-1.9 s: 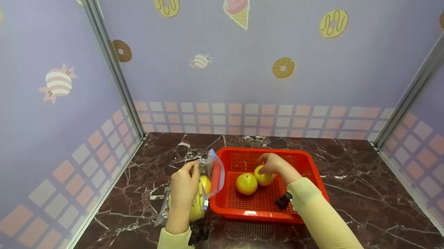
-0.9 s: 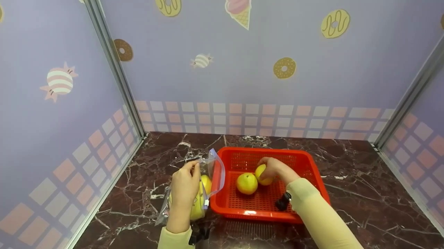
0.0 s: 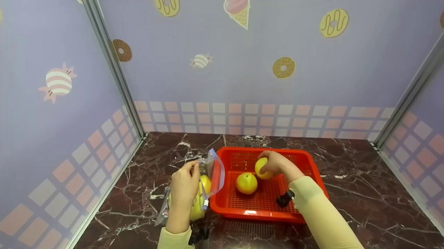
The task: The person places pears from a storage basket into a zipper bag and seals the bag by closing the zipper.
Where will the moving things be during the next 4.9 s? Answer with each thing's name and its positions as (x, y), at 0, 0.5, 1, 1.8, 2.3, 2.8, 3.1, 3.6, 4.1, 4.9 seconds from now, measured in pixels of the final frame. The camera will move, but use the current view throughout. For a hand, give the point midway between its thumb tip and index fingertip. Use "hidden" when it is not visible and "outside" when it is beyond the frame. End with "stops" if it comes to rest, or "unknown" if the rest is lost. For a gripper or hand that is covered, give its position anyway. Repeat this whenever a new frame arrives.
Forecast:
yellow pear: (264, 168) (262, 164) (259, 161) (251, 160) (240, 164) (223, 170) (217, 173) (211, 175) (204, 181) (201, 181)
right hand: (257, 164) (255, 159) (252, 155) (247, 152) (235, 156) (219, 164) (212, 167) (206, 168) (205, 172) (223, 159)

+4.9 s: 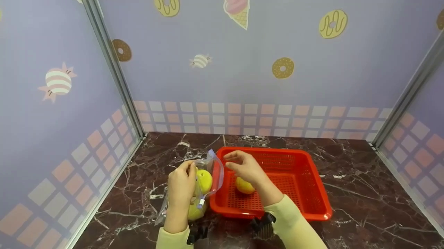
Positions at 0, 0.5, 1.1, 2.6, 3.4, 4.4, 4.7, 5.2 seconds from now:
yellow pear: (246, 185) (246, 185) (246, 183) (247, 182) (245, 173) (239, 166) (234, 167) (221, 171)
left hand: (191, 160) (181, 156) (183, 155) stops
right hand: (223, 158) (240, 157) (242, 165) (240, 178) (239, 168) (234, 160) (230, 161) (216, 165)

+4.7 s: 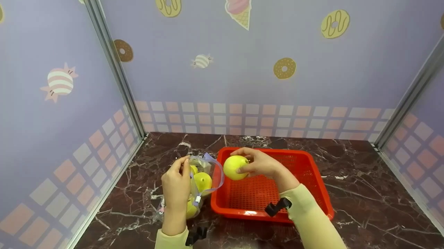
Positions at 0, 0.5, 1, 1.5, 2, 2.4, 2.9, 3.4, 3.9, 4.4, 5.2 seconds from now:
clear zipper bag: (197, 185) (196, 186) (196, 190) (196, 192) (197, 187) (198, 186) (197, 185) (192, 178) (190, 175) (187, 174) (181, 168)
yellow pear: (203, 182) (203, 182) (203, 182) (203, 182) (203, 182) (203, 182) (203, 182) (206, 175) (202, 173) (198, 173) (196, 173)
yellow pear: (236, 167) (222, 172) (206, 170) (197, 169) (193, 176) (193, 176) (193, 176) (181, 169) (180, 169) (178, 170) (181, 155)
left hand: (186, 155) (186, 155) (187, 156) (185, 156) (183, 156) (183, 155) (180, 155) (159, 139) (156, 138) (171, 170) (149, 147)
right hand: (231, 161) (218, 165) (201, 166) (192, 167) (209, 160) (220, 176) (217, 173) (206, 142) (202, 146) (203, 143) (211, 151)

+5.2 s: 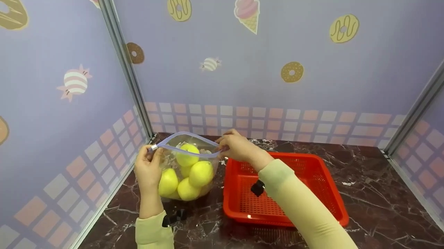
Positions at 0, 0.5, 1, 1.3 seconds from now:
clear zipper bag: (187, 168) (189, 176) (189, 177) hidden
yellow pear: (187, 155) (185, 169) stops
left hand: (157, 146) (149, 153) (148, 157) unknown

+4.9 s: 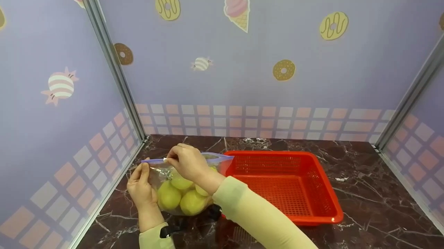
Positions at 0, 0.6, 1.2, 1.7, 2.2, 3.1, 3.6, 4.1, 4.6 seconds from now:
right hand: (166, 157) (173, 157) (183, 156) (192, 155) (201, 155) (214, 153) (223, 151) (225, 150) (200, 190)

